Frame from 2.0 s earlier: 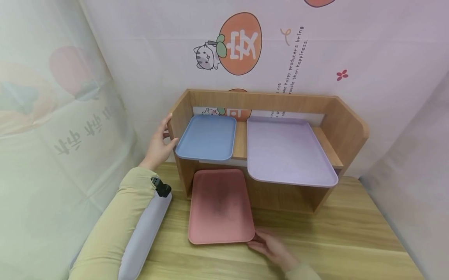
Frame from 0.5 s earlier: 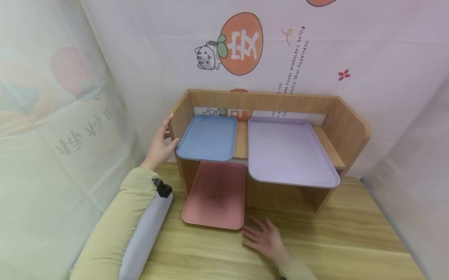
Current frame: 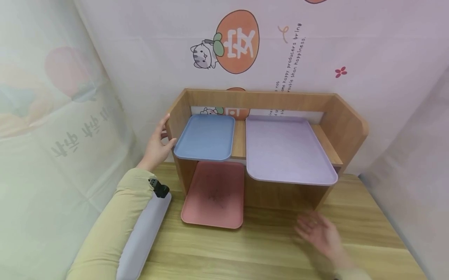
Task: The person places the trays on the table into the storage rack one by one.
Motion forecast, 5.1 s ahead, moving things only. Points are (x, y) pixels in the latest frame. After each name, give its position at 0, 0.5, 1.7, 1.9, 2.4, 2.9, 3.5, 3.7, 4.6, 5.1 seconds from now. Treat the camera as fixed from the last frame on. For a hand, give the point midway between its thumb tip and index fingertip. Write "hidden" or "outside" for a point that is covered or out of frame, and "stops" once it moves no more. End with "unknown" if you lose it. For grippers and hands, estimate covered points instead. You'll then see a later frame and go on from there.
large lavender tray: (142, 236) (142, 236) (142, 236) (142, 236) (142, 236) (129, 229) (133, 227) (135, 228) (141, 226) (139, 230)
left hand: (177, 127) (177, 127) (166, 140) (153, 161) (132, 220) (130, 233) (140, 231) (144, 231) (131, 235) (127, 233)
right hand: (316, 212) (366, 160) (359, 141) stops

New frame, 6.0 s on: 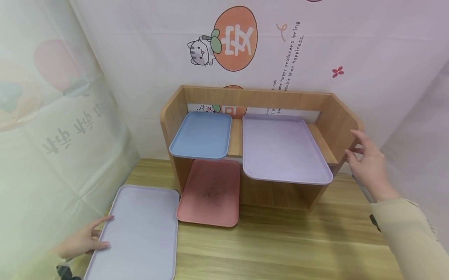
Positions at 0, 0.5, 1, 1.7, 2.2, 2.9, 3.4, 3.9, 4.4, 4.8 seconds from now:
large lavender tray: (140, 232) (141, 234) (142, 236) (203, 234) (255, 225) (285, 233) stops

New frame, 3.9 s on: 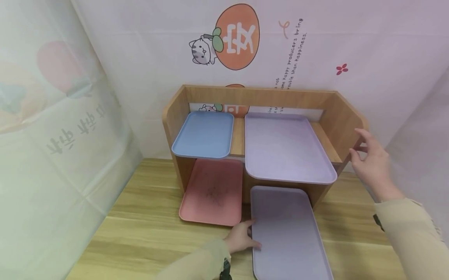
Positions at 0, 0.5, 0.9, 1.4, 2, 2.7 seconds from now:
large lavender tray: (286, 233) (286, 233) (286, 233) (286, 231) (285, 219) (282, 201)
left hand: (263, 234) (266, 256) (267, 262) (271, 262) (269, 247) (268, 227)

